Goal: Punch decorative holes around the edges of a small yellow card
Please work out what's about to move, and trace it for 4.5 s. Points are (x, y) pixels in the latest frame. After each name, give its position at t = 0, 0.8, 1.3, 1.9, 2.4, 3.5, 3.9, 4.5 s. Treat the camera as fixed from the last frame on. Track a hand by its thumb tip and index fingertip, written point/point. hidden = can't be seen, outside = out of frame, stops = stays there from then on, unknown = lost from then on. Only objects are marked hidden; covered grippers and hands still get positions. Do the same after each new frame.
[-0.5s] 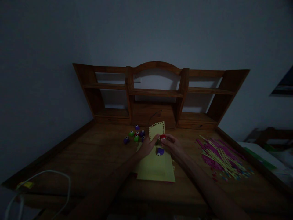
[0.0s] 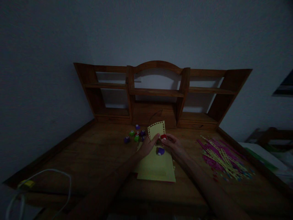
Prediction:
small yellow card with punched edges: (157, 130) (158, 132) (156, 130) (156, 130) (154, 129) (154, 142) stops

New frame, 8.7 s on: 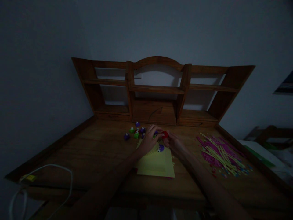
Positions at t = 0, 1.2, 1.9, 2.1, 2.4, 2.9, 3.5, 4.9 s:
small yellow card with punched edges: (154, 145) (153, 145) (150, 148) (149, 149) (148, 150) (149, 149) (149, 149) (152, 125)
left hand: (163, 134)/(163, 132) (158, 132)/(158, 126) (153, 135)/(152, 136) (151, 137)/(151, 138) (152, 137)/(152, 139) (152, 141)/(153, 140) (153, 139)/(153, 140) (158, 129)/(160, 131)

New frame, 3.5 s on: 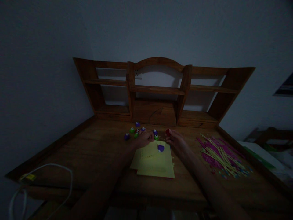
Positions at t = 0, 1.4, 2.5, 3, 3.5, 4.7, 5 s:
small yellow card with punched edges: (149, 150) (153, 126) (156, 127) (156, 127) (158, 129) stops
left hand: (153, 139)/(153, 140) (158, 129)/(161, 131) (158, 131)/(157, 135) (158, 131)/(158, 133) (160, 133)/(161, 133) stops
right hand: (170, 132)/(169, 132) (169, 133)/(168, 130) (165, 136)/(166, 131) (165, 136)/(165, 132) (165, 136)/(165, 133) stops

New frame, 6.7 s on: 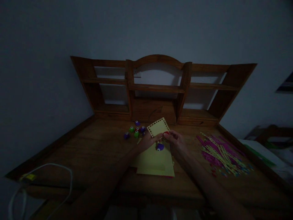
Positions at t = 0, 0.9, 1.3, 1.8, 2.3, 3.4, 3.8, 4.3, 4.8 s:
small yellow card with punched edges: (158, 128) (159, 127) (159, 126) (158, 126) (157, 137) (159, 142) stops
red craft punch: (166, 133) (165, 133) (164, 132) (165, 131) (166, 129) (164, 133) (165, 132) (165, 132) (173, 130)
left hand: (162, 135)/(163, 132) (159, 131)/(159, 134) (158, 131)/(159, 133) (158, 130)/(160, 130) (153, 128)/(154, 121) (162, 135)/(161, 131) (163, 137)/(161, 132) (162, 135)/(161, 134) (161, 135)/(160, 135)
right hand: (166, 135)/(166, 134) (164, 136)/(165, 132) (164, 135)/(166, 132) (165, 134)/(167, 130) (167, 135)/(167, 127) (165, 138)/(165, 131) (165, 138)/(166, 131) (165, 140)/(166, 131) (169, 133)/(173, 128)

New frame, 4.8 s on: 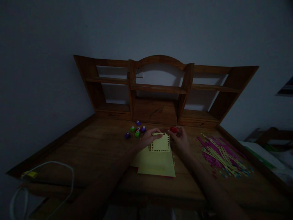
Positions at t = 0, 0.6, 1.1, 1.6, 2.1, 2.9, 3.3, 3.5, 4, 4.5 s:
small yellow card with punched edges: (160, 142) (161, 141) (160, 143) (161, 146) (163, 146) (165, 145) (170, 139) (166, 140) (166, 140) (161, 126)
red craft punch: (174, 130) (177, 133) (175, 135) (175, 135) (177, 134) (178, 133) (185, 132) (182, 133) (182, 133) (185, 131)
left hand: (162, 136)/(162, 135) (162, 134)/(162, 134) (162, 135)/(165, 133) (163, 138)/(168, 136) (163, 139)/(167, 137) (164, 139)/(167, 137) (161, 137)/(163, 135) (158, 130)/(159, 129) (159, 129)/(160, 131) (157, 126)/(158, 125)
right hand: (171, 133)/(175, 129) (169, 135)/(172, 135) (167, 136)/(171, 136) (168, 136)/(172, 137) (169, 135)/(173, 136) (169, 135)/(173, 136) (176, 132)/(180, 134) (174, 131)/(178, 133) (173, 132)/(178, 133) (187, 126)/(182, 131)

